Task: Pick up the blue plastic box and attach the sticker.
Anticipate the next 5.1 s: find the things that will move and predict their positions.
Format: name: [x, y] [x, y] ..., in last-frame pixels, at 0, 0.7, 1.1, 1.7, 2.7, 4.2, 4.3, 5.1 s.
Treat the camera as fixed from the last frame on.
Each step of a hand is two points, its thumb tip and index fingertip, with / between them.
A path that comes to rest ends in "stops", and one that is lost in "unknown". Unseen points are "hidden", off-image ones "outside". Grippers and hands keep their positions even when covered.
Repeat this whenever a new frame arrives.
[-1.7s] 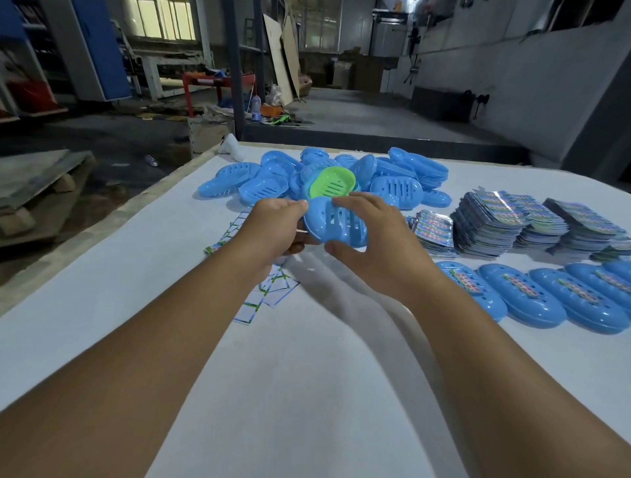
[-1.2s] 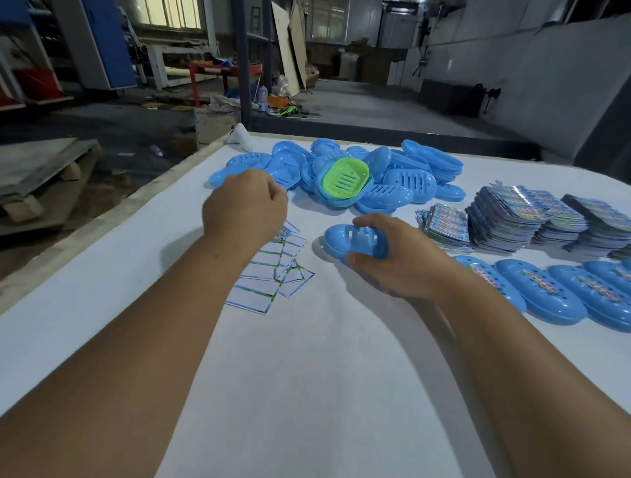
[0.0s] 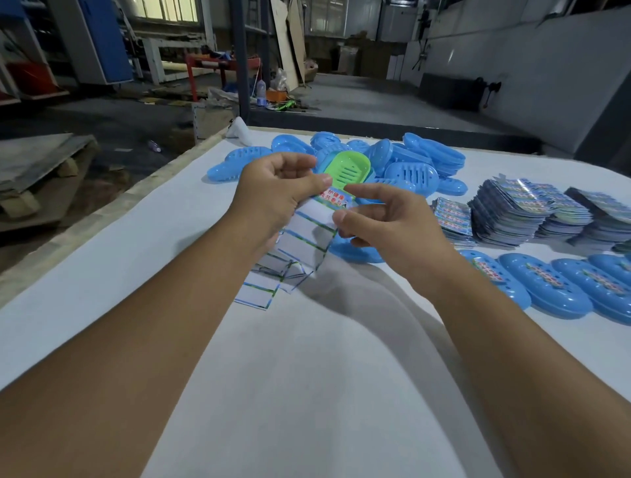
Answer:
mostly empty white sticker sheet: [312, 230] [359, 227] [357, 232] [351, 241] [334, 239] hidden hidden hidden
small colorful sticker: [335, 198] [356, 197] [354, 200] [351, 208] [371, 208] [356, 216] [358, 215] [355, 203]
left hand: [331, 181]/[316, 165] [329, 199]/[331, 175] [334, 203]/[335, 172] [355, 209]/[347, 175] [312, 210]/[314, 188] [358, 210]/[353, 217] [358, 211]/[358, 217] [348, 189]/[342, 200]
right hand: [334, 214]/[342, 193] [369, 203]/[371, 193] [364, 205]/[373, 194] [353, 207]/[351, 221] [390, 207]/[386, 220] [367, 214]/[370, 227] [362, 215]/[369, 228] [369, 202]/[372, 223]

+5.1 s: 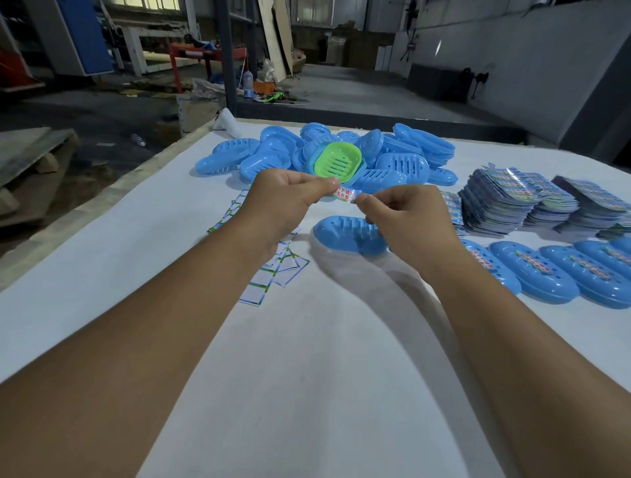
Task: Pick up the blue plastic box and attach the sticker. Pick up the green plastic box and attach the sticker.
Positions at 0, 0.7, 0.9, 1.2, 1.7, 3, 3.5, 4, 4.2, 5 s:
blue plastic soap box: [350, 235] [350, 235] [358, 238] [358, 239] [357, 241] [347, 237] [418, 259] [474, 259] [481, 259] [480, 269]
small colorful sticker: [347, 194] [355, 219] [356, 224] [356, 226] hidden [352, 232] [419, 256] [477, 257] [478, 258] [481, 261]
left hand: [340, 179]/[334, 191] [350, 215]/[344, 220] [349, 221]/[339, 229] [347, 222]/[339, 228] [354, 219]/[337, 227] [312, 194]/[304, 198] [318, 200]/[307, 206] [313, 199]/[303, 205] stops
right hand: [360, 193]/[364, 214] [367, 216]/[391, 238] [367, 222]/[383, 240] [367, 221]/[379, 239] [364, 220]/[383, 238] [345, 243]/[351, 213] [399, 258]/[431, 251] [457, 256]/[481, 236] [445, 251]/[456, 231] [333, 194]/[338, 165]

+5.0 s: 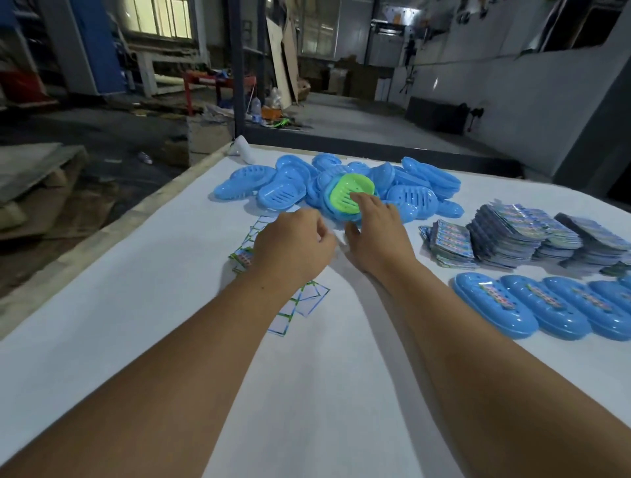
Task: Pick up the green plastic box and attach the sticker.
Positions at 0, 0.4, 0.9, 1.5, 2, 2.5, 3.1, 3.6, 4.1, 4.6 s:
green plastic soap box: [351, 193] [354, 195] [358, 213] [364, 258] [363, 263] [357, 268] stops
colorful sticker sheet: [244, 256] [244, 256] [244, 256] [244, 256] [244, 256] [244, 256] [280, 253] [318, 216] [390, 256] [398, 261]
small colorful sticker: hidden hidden hidden hidden hidden hidden hidden [314, 180] [362, 217] [363, 222]
small colorful sticker: hidden hidden hidden hidden hidden hidden hidden [315, 201] [362, 236] [366, 240]
left hand: [329, 228]/[321, 234] [329, 227]/[323, 235] [356, 243]/[338, 181] [364, 281]/[353, 238] [359, 280]/[347, 240] [282, 228]/[252, 219] [284, 249]/[256, 237] [311, 192]/[306, 188] [345, 215]/[346, 224] [341, 219]/[346, 235]
right hand: [350, 224]/[355, 196] [355, 216]/[348, 223] [393, 216]/[380, 216] [362, 271]/[365, 239] [363, 273]/[363, 243] [366, 255]/[375, 231] [364, 258]/[372, 235] [366, 229]/[367, 220] [377, 212]/[373, 221] [376, 212]/[372, 220]

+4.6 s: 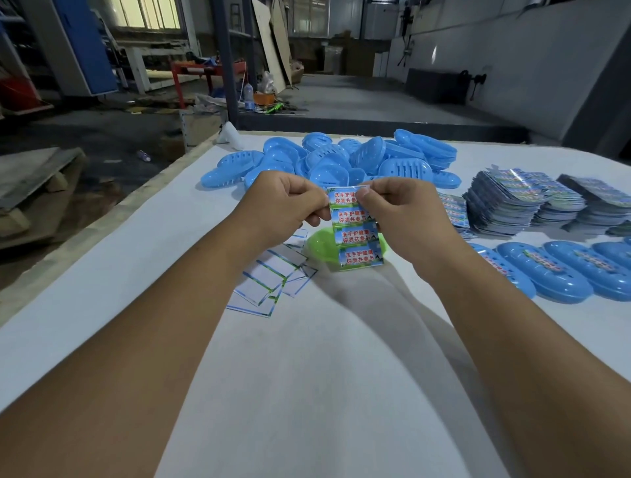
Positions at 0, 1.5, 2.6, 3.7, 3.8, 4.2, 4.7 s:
colorful sticker sheet: [354, 227] [359, 244] [346, 231] [283, 244] [272, 248] hidden hidden
small colorful sticker: [345, 197] [344, 206] [348, 211] [369, 200] [364, 207] [354, 210] [347, 213]
small colorful sticker: [350, 216] hidden [345, 220] [289, 230] [278, 238] hidden hidden
left hand: [323, 196]/[328, 212] [336, 199]/[336, 216] [326, 190]/[330, 206] [277, 206]/[261, 220] [265, 218]/[249, 220] [349, 206]/[344, 215] [349, 208]/[347, 223]
right hand: [359, 186]/[354, 195] [352, 209]/[348, 231] [361, 203]/[349, 219] [386, 201]/[376, 217] [381, 205]/[372, 219] [368, 211]/[365, 231] [359, 211]/[361, 229]

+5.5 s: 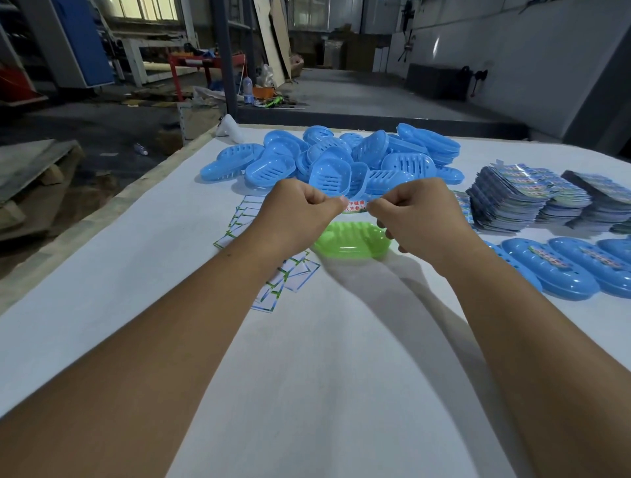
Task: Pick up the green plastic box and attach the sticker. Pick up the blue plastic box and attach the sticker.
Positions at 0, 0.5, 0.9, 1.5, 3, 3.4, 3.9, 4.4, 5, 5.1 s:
green plastic soap box: [352, 240] [352, 240] [355, 242] [356, 245] [420, 258] [460, 259] [503, 267] stops
small colorful sticker: [356, 206] [355, 227] [354, 230] hidden [420, 252] [455, 249] [477, 252] [500, 255] stops
left hand: [345, 197]/[333, 216] [345, 223]/[330, 237] [344, 226]/[330, 237] [345, 224]/[322, 229] [319, 200]/[303, 212] [321, 204]/[306, 214] [316, 212]/[300, 220] [315, 203]/[321, 173] [321, 185]/[316, 186] [312, 171]/[308, 174]
right hand: [376, 204]/[385, 220] [363, 223]/[383, 239] [366, 225]/[384, 240] [364, 223]/[383, 236] [395, 255]/[420, 239] [437, 257]/[459, 231] [435, 240]/[437, 226] [350, 217]/[346, 215] [355, 210]/[352, 205] [357, 209]/[360, 190]

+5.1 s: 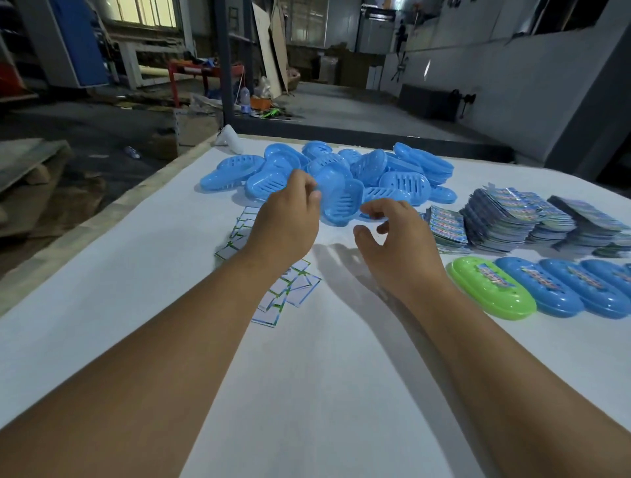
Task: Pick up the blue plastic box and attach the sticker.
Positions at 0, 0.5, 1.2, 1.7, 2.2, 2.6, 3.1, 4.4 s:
blue plastic soap box: [329, 189] [354, 221] [353, 248] [358, 251] stops
colorful sticker sheet: hidden hidden [274, 263] [318, 225] [354, 221] [358, 224] [364, 227] [342, 219]
small colorful sticker: hidden hidden hidden [325, 220] [353, 213] [357, 214] [361, 216] [367, 211]
left hand: [316, 187]/[312, 189] [317, 204]/[327, 213] [293, 241]/[267, 216] [339, 212]/[320, 188] [333, 205]/[339, 217] [332, 207]/[338, 220] [347, 209]/[352, 223] [315, 205]/[319, 224]
right hand: [358, 226]/[361, 207] [343, 235]/[360, 200] [343, 258]/[356, 227] [347, 227]/[356, 216] [370, 212]/[373, 207] [373, 213]/[371, 211] [368, 209]/[383, 212] [387, 211]/[378, 226]

